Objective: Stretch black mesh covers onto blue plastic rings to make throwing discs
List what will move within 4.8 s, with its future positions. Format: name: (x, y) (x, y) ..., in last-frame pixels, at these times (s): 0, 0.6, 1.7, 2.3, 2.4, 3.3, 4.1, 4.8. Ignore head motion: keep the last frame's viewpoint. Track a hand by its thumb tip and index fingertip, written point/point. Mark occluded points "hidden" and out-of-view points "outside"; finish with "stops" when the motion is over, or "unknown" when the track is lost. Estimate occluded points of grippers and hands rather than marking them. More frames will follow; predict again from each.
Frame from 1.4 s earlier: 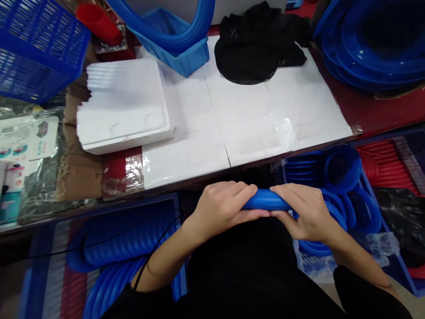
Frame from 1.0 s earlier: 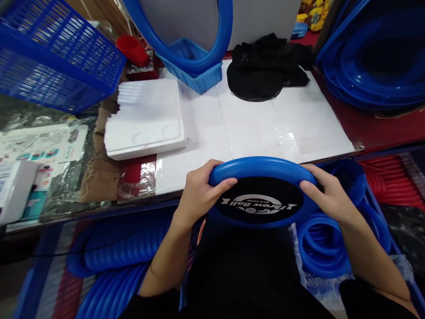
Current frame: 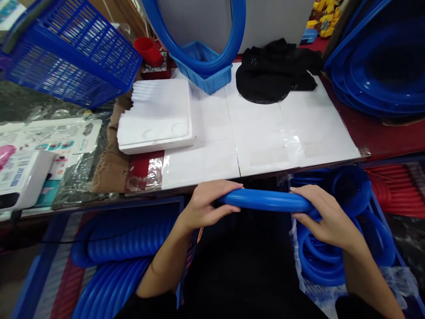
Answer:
blue throwing disc with black mesh: (264, 202) (257, 212) (260, 208) (248, 207) (249, 198) (246, 187) (240, 191) (207, 210)
left hand: (241, 211)/(244, 189) (252, 222)/(257, 202) (221, 220)/(228, 185) (230, 220)/(231, 186) (219, 217)/(212, 174) (193, 197)/(199, 176) (162, 206)/(191, 196) (187, 238)/(156, 221)
right hand: (293, 216)/(290, 192) (264, 222)/(263, 203) (308, 225)/(302, 199) (272, 219)/(270, 194) (287, 209)/(287, 186) (302, 188)/(295, 172) (297, 189)/(290, 178) (244, 212)/(238, 195)

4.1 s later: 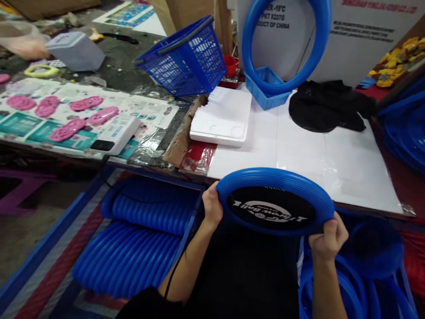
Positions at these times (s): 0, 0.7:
blue throwing disc with black mesh: (274, 202) (246, 208)
left hand: (209, 190)/(227, 191) (219, 227)/(204, 201)
right hand: (331, 221)/(323, 207) (278, 222)/(279, 205)

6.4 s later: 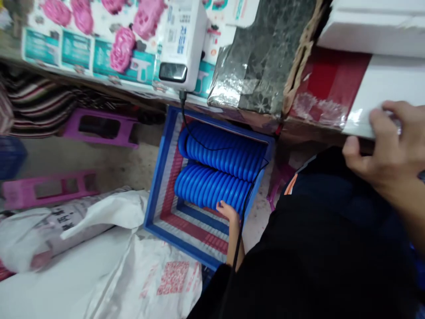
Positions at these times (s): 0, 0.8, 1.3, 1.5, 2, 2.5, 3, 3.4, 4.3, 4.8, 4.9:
right hand: (347, 141)/(371, 107) outside outside outside unknown

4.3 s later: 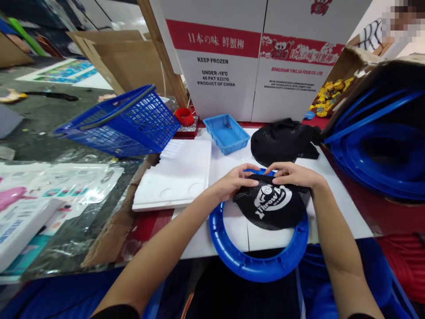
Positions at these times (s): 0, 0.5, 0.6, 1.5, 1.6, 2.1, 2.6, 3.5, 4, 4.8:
black Throw Ball mesh cover: (270, 201) (255, 217) (258, 213) (263, 202) (263, 207) (265, 208) (265, 205) stops
left hand: (260, 185)/(260, 171) (253, 191)/(263, 181) (250, 182)/(260, 179) (271, 195)/(265, 199) (276, 211)/(267, 203) (267, 229)/(265, 230) (268, 222)/(266, 227) (266, 175)/(264, 177) (265, 173)/(267, 176) (262, 174)/(266, 174)
right hand: (274, 183)/(267, 176) (279, 207)/(270, 201) (281, 200)/(273, 193) (274, 187)/(273, 188) (274, 187)/(273, 188) (271, 185)/(271, 186) (272, 185)/(270, 188) (273, 178)/(269, 180) (273, 177)/(267, 178) (275, 176)/(267, 175)

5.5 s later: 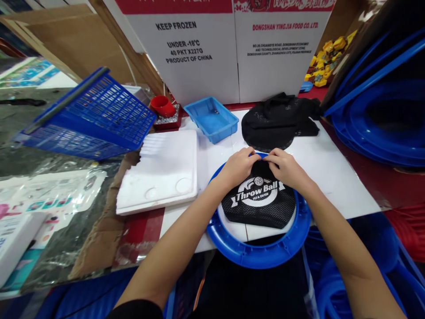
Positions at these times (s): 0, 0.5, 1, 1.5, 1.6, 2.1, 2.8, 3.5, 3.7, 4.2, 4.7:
blue plastic ring: (258, 210) (258, 210) (259, 210) (257, 211) (257, 209) (262, 220) (256, 228) (256, 203) (256, 204) (264, 201) (264, 200)
black Throw Ball mesh cover: (258, 194) (258, 194) (258, 194) (261, 193) (259, 193) (260, 196) (255, 207) (254, 187) (255, 189) (261, 196) (261, 195)
left hand: (253, 160)/(260, 160) (254, 160)/(261, 160) (254, 159)/(262, 160) (262, 187)/(262, 186) (260, 228)/(259, 218) (244, 212)/(248, 210) (243, 233)/(259, 227) (264, 217)/(269, 210) (255, 224)/(262, 219) (261, 232)/(267, 233) (260, 234)/(266, 237)
right hand: (270, 161)/(259, 161) (271, 161)/(260, 160) (272, 162)/(262, 163) (270, 163)/(263, 163) (270, 162)/(263, 163) (261, 239)/(256, 217) (264, 245)/(258, 230) (269, 202)/(263, 191) (279, 203)/(263, 196) (282, 229)/(272, 232) (283, 234)/(272, 238)

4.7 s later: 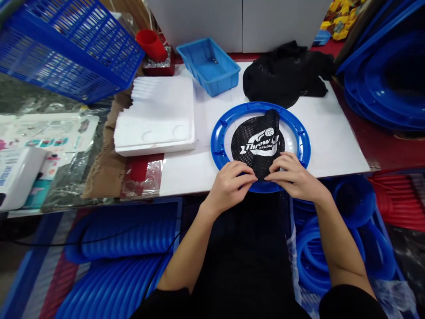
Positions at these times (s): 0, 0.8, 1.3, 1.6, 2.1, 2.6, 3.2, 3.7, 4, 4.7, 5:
blue plastic ring: (260, 147) (260, 147) (268, 167) (267, 179) (263, 183) (263, 182) (260, 182) stops
black Throw Ball mesh cover: (258, 144) (258, 144) (267, 163) (266, 169) (262, 167) (262, 166) (259, 165) stops
left hand: (253, 179)/(258, 181) (256, 183)/(258, 184) (257, 153)/(252, 141) (255, 155)/(257, 149) (253, 138)/(258, 135) (256, 134)/(258, 132) (251, 129)/(256, 130) (249, 131)/(256, 132) (248, 131)/(256, 133) (254, 134)/(255, 135) (251, 134)/(259, 133)
right hand: (274, 179)/(264, 182) (273, 182)/(262, 183) (272, 207)/(257, 207) (264, 142)/(260, 140) (261, 139)/(259, 140) (260, 135)/(261, 136) (260, 130)/(259, 131) (264, 128)/(262, 132) (264, 127)/(263, 132) (265, 129)/(262, 135) (266, 128)/(263, 131)

